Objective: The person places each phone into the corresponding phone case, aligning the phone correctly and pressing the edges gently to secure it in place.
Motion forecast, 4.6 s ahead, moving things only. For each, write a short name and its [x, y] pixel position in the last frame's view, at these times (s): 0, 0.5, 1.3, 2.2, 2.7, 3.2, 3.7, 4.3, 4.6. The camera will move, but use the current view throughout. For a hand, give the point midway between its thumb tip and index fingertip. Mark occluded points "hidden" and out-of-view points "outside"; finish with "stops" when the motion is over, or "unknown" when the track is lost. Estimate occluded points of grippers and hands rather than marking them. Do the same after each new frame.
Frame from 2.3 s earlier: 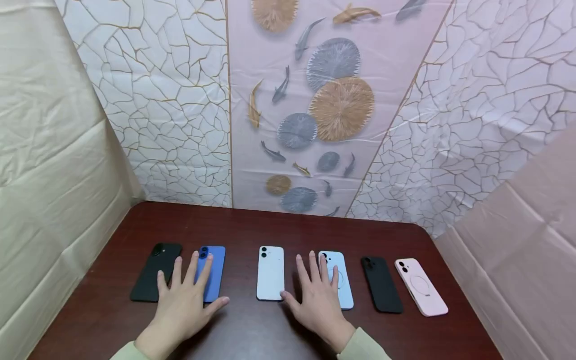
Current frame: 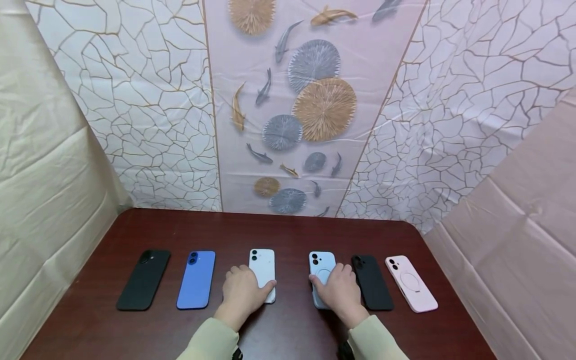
light blue phone case with ring stand: [324, 278] [324, 277] [324, 278] [324, 277] [323, 278] [323, 275] [323, 276] [317, 274] [307, 270]
right hand: [331, 273] [330, 270] [330, 270] [331, 270] [331, 272] [332, 270] [341, 263] [331, 261] [319, 257]

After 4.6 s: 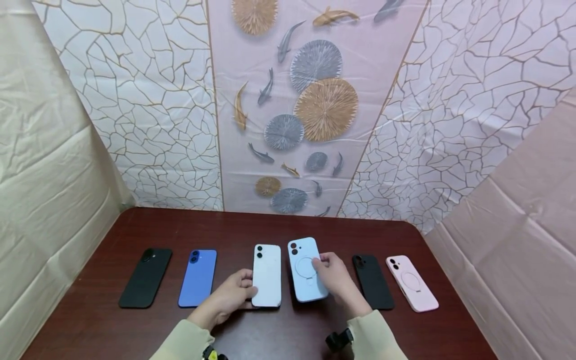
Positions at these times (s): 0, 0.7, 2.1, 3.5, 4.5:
light blue phone case with ring stand: [308, 269] [292, 272] [281, 278] [275, 278] [274, 279]
right hand: [320, 256] [305, 262] [296, 266] [293, 265] [292, 268]

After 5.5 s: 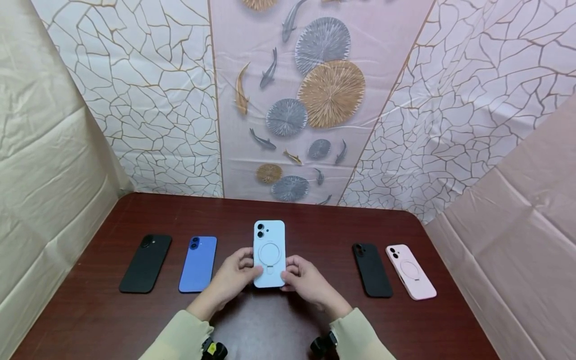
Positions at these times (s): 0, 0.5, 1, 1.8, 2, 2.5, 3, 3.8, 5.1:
light blue phone case with ring stand: [269, 254] [269, 254] [270, 256] [273, 261] [271, 264] [268, 268] [266, 269] [269, 273] [268, 279]
right hand: [286, 268] [286, 267] [286, 259] [289, 258] [288, 261] [284, 263] [283, 264] [286, 254] [285, 260]

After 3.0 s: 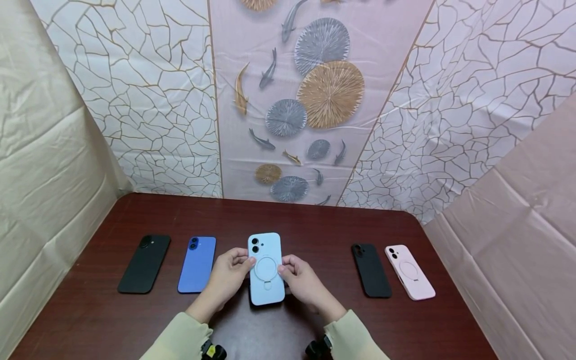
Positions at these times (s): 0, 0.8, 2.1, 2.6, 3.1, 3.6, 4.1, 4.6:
light blue phone case with ring stand: [265, 269] [269, 274] [267, 280] [266, 282] [263, 283] [266, 287] stops

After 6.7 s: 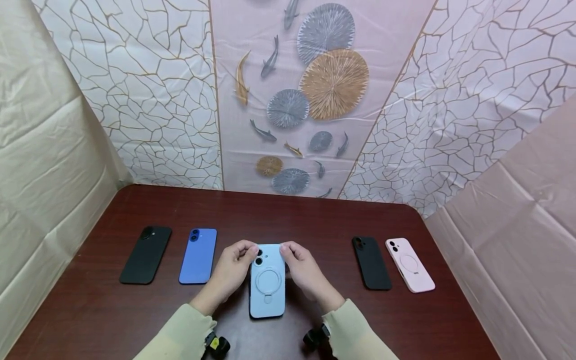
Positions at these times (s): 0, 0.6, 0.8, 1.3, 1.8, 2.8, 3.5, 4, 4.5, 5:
light blue phone case with ring stand: [267, 281] [269, 281] [273, 276] [280, 267] [280, 268] [269, 257] [267, 254] [269, 247] [274, 241] [274, 240]
left hand: [265, 247] [268, 247] [271, 249] [277, 265] [279, 277] [269, 265] [267, 260] [269, 258] [272, 267] [273, 265]
right hand: [284, 248] [285, 247] [290, 243] [298, 234] [297, 234] [286, 261] [284, 270] [285, 262] [289, 257] [289, 256]

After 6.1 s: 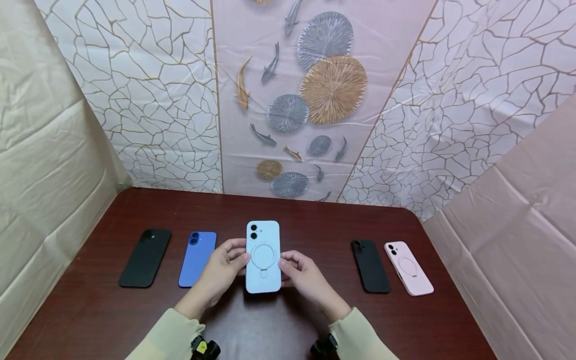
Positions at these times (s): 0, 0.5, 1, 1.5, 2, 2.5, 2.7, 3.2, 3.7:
light blue phone case with ring stand: [263, 257] [266, 264] [267, 269] stops
left hand: [256, 247] [258, 254] [262, 261] [263, 266] stops

